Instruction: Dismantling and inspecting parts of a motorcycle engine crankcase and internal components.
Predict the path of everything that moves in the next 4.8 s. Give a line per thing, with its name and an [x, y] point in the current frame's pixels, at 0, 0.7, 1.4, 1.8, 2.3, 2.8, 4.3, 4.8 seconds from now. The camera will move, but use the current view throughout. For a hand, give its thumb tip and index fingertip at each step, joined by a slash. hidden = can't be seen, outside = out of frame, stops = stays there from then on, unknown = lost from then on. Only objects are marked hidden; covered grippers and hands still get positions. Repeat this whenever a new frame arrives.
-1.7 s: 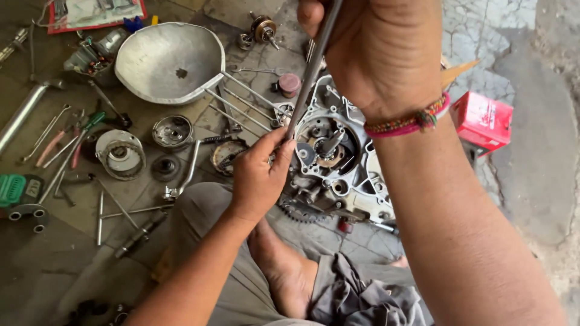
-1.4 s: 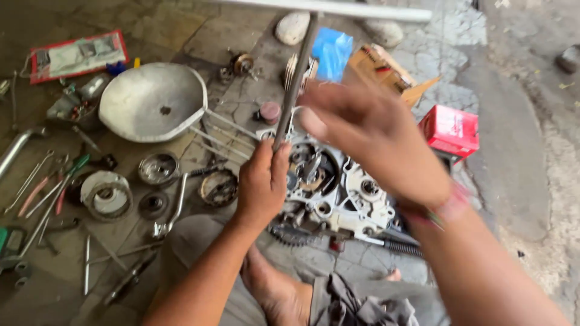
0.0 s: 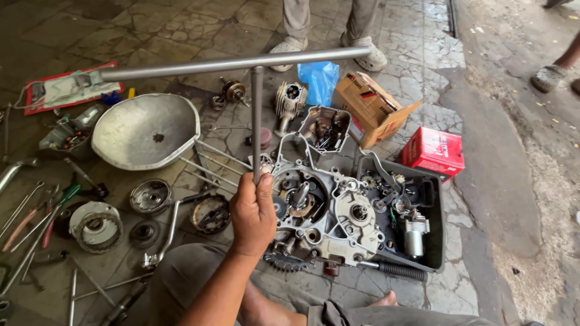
steel T-handle socket wrench: [257, 109] [257, 109] [262, 108] [259, 114] [259, 112] [266, 115] [274, 143] [282, 138]
left hand: [268, 178]/[269, 182] [269, 179]/[269, 183] [269, 177]/[271, 179] [271, 182]/[270, 185] [266, 183]/[267, 186] [270, 183]/[271, 188] [279, 254]/[259, 194] [280, 255]/[263, 193]
right hand: [522, 154]/[519, 143] [570, 137]/[566, 129] [443, 214]/[432, 208] [548, 142]/outside [438, 230]/[414, 203] [313, 151]/[336, 64] [233, 76]/[297, 95] [247, 83]/[307, 91]

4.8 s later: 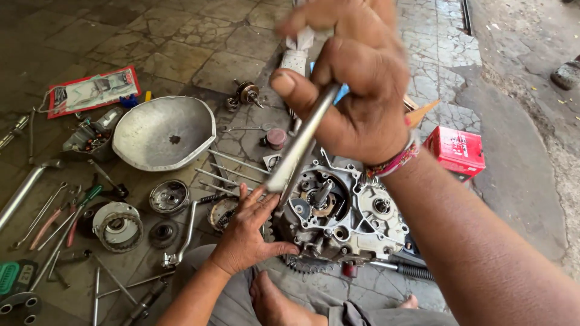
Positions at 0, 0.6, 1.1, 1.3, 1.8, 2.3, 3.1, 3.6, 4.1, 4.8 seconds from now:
steel T-handle socket wrench: [306, 136] [298, 139] [292, 133] [289, 141] [308, 154] [321, 141] [311, 138] [295, 151] [291, 152] [297, 143]
silver engine crankcase: [341, 208] [339, 211] [340, 211] [339, 210] [342, 213] [342, 215] [341, 215] [341, 217] [335, 218] [340, 222]
left hand: [297, 255]/[278, 193] [272, 226]/[276, 206] [272, 223]/[267, 201] [272, 221]/[267, 201] [282, 224]/[288, 199] [282, 213]/[281, 200] [280, 213]/[278, 204] [271, 234]/[268, 205] [270, 236]/[266, 206] [269, 230]/[266, 205]
right hand: [272, 80]/[332, 88] [295, 124]/[292, 85] [256, 68]/[326, 89] [255, 50]/[326, 96] [271, 121]/[338, 113] [294, 110]/[349, 96] [351, 47]/[306, 47] [340, 221]/[263, 77] [387, 213]/[282, 119] [335, 219]/[288, 121]

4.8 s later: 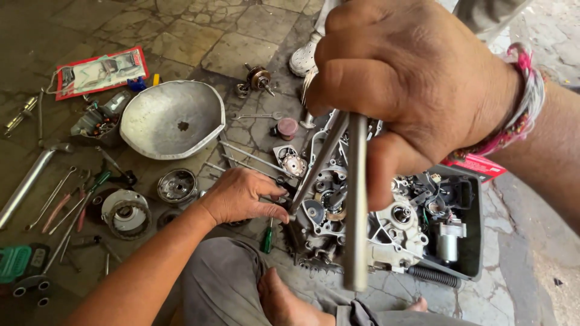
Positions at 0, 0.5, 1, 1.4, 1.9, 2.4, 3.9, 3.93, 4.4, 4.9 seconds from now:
steel T-handle socket wrench: [337, 131] [337, 142] [339, 134] [469, 114] [530, 155] [523, 214] [526, 189] [525, 186] [547, 205] [533, 205]
silver engine crankcase: [357, 213] [359, 210] [356, 210] [360, 207] [356, 213] [355, 213] [382, 221] stops
left hand: [284, 220]/[281, 193] [283, 218]/[279, 194] [281, 217]/[277, 194] [286, 207]/[275, 161] [329, 214]/[322, 194] [328, 214]/[325, 199] [447, 253]/[432, 188] [466, 256]/[451, 190] [558, 240]/[541, 216] [555, 234]/[541, 205]
right hand: [380, 217]/[326, 106] [345, 196]/[334, 95] [314, 174]/[329, 96] [512, 53]/[575, 72] outside [549, 158]/outside [466, 232]/[453, 212] [462, 233]/[451, 214] [461, 256]/[453, 241] [454, 256]/[451, 241]

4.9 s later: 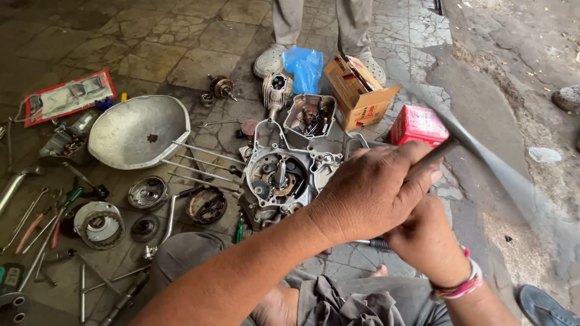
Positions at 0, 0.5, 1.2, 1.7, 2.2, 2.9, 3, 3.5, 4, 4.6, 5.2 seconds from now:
steel T-handle socket wrench: [431, 158] [429, 159] [424, 138] [389, 173] [395, 177] [390, 181] [410, 190] [405, 193] [414, 177] [430, 165] [419, 179]
silver engine crankcase: [302, 184] [302, 184] [302, 184] [308, 196] [314, 198] [310, 199] [315, 199] [308, 209] [317, 206] [322, 199] [320, 205]
left hand: [433, 175]/[426, 154] [443, 172]/[440, 150] [454, 126]/[433, 184] [452, 153]/[421, 151] [442, 161]/[408, 194] [473, 167]/[425, 185] [509, 142]/[468, 186] [509, 165]/[477, 159] [505, 137]/[465, 128] [440, 64]/[492, 114] [490, 153]/[452, 155]
right hand: [387, 217]/[382, 204] [377, 217]/[374, 193] [349, 225]/[350, 214] [364, 210]/[338, 218] [366, 210]/[341, 220] [356, 219]/[340, 222] [360, 216]/[345, 222] [358, 218]/[343, 223] [358, 220]/[344, 224] [354, 218]/[344, 222] [356, 222]/[336, 219]

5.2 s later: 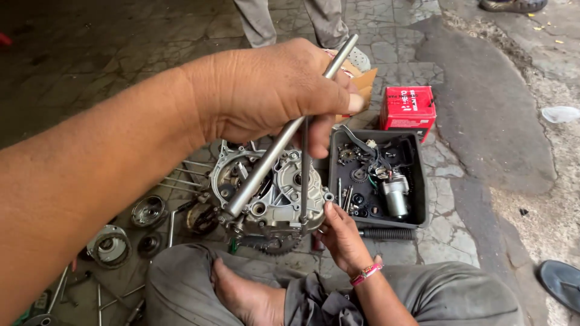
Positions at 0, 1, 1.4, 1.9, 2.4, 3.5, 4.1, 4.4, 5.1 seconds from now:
steel T-handle socket wrench: [305, 145] [286, 83] [282, 77] [317, 87] [309, 68] [312, 69] [303, 71] [301, 82] [306, 79]
silver engine crankcase: [270, 190] [271, 178] [273, 176] [274, 177] [271, 177] [271, 174] [263, 172] stops
left hand: [361, 105]/[341, 115] outside/[314, 13] [320, 53]/[311, 58] [362, 10]/[350, 40] outside outside/[338, 33] outside/[330, 3] [322, 55]/[293, 51] [331, 61]/[312, 69]
right hand: [329, 205]/[315, 205] [326, 203]/[316, 195] [328, 203]/[319, 194] [332, 203]/[320, 199] [330, 204]/[319, 202] [332, 206]/[321, 205] [428, 154]/[374, 148] [430, 158]/[384, 154] [524, 183]/[487, 181]

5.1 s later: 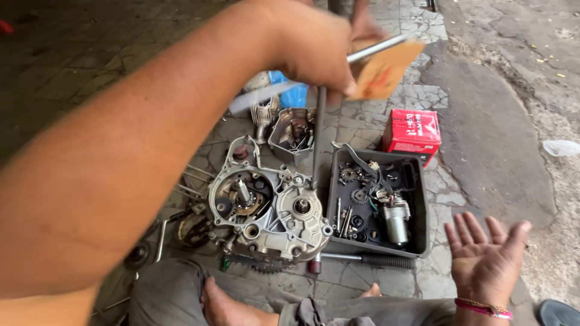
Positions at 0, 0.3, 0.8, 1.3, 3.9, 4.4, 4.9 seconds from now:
steel T-handle socket wrench: [321, 110] [321, 104] [315, 115] [329, 130] hidden hidden [265, 155]
silver engine crankcase: [269, 209] [269, 209] [269, 209] [269, 209] [248, 200] [243, 197] [242, 200]
left hand: [349, 95]/[328, 100] [368, 78]/[345, 82] [362, 41]/[381, 26] [386, 54]/[389, 42] [211, 247]/[219, 198] [217, 239]/[194, 208] [218, 228]/[211, 214]
right hand: [539, 231]/[496, 220] [498, 215]/[471, 210] [476, 209]/[454, 205] [455, 210]/[442, 209] unknown

